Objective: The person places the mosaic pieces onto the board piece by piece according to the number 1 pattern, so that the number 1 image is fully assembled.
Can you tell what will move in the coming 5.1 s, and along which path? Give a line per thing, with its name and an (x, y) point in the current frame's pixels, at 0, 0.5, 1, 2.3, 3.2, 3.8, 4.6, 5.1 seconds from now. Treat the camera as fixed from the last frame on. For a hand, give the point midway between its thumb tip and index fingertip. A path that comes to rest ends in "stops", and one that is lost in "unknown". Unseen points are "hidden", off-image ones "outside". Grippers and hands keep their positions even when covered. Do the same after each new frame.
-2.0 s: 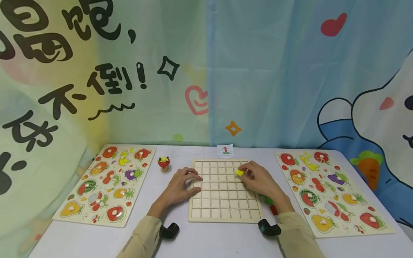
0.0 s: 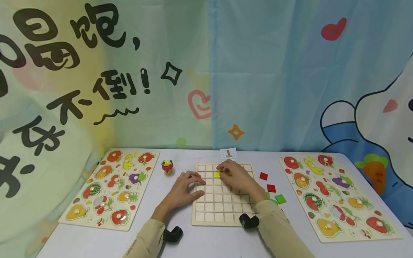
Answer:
red square mosaic tile: (263, 176) (263, 176) (263, 176) (263, 175) (256, 173) (247, 171) (232, 173) (225, 175)
right hand: (223, 170) (241, 168) (260, 171) (266, 173) (259, 172) (251, 171) (235, 172) (229, 173)

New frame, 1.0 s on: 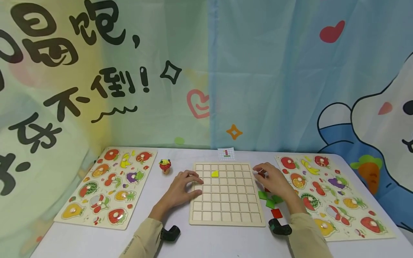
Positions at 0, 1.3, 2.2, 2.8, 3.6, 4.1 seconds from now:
red square mosaic tile: (261, 175) (261, 175) (253, 172) (245, 171) (230, 173) (223, 174)
right hand: (258, 171) (263, 173) (257, 172) (248, 171) (233, 171) (226, 172)

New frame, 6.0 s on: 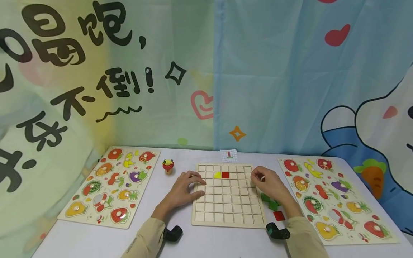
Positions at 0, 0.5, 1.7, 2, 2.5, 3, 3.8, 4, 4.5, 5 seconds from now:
red square mosaic tile: (271, 190) (271, 190) (270, 189) (271, 188) (266, 185) (259, 184) (246, 184) (242, 182) (233, 182) (227, 182)
right hand: (256, 176) (266, 178) (271, 187) (270, 187) (267, 183) (260, 183) (246, 182) (242, 181) (234, 180) (228, 181)

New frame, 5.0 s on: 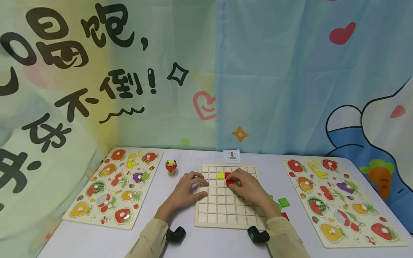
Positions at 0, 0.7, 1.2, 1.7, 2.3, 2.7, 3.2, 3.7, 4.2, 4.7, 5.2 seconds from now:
red square mosaic tile: (285, 216) (285, 216) (285, 216) (285, 216) (285, 216) (285, 216) (285, 216) (285, 216) (281, 217) (281, 216) (274, 210)
right hand: (231, 181) (231, 182) (231, 182) (235, 181) (252, 186) (264, 193) (275, 205) (279, 213) (280, 216) (279, 214) (273, 208)

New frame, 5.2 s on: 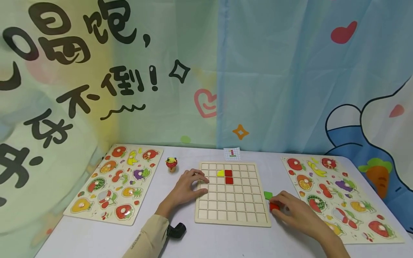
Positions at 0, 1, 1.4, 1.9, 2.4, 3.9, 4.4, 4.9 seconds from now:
red square mosaic tile: (274, 207) (259, 197) (254, 193) (246, 190) (234, 189) (230, 188) stops
right hand: (272, 205) (259, 195) (253, 191) (246, 190) (236, 187) (252, 184) (267, 189) (269, 193)

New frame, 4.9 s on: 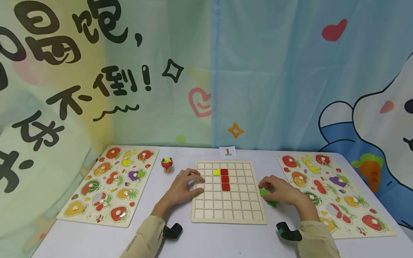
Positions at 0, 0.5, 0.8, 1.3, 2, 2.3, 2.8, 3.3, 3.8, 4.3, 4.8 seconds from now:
green square mosaic tile: (264, 192) (262, 188) (258, 185) (249, 183) (239, 186) (236, 188) (230, 190) (223, 193) (219, 195) stops
right hand: (264, 191) (262, 186) (260, 183) (250, 182) (241, 185) (238, 187) (232, 189) (225, 192) (222, 194) (220, 194) (240, 189)

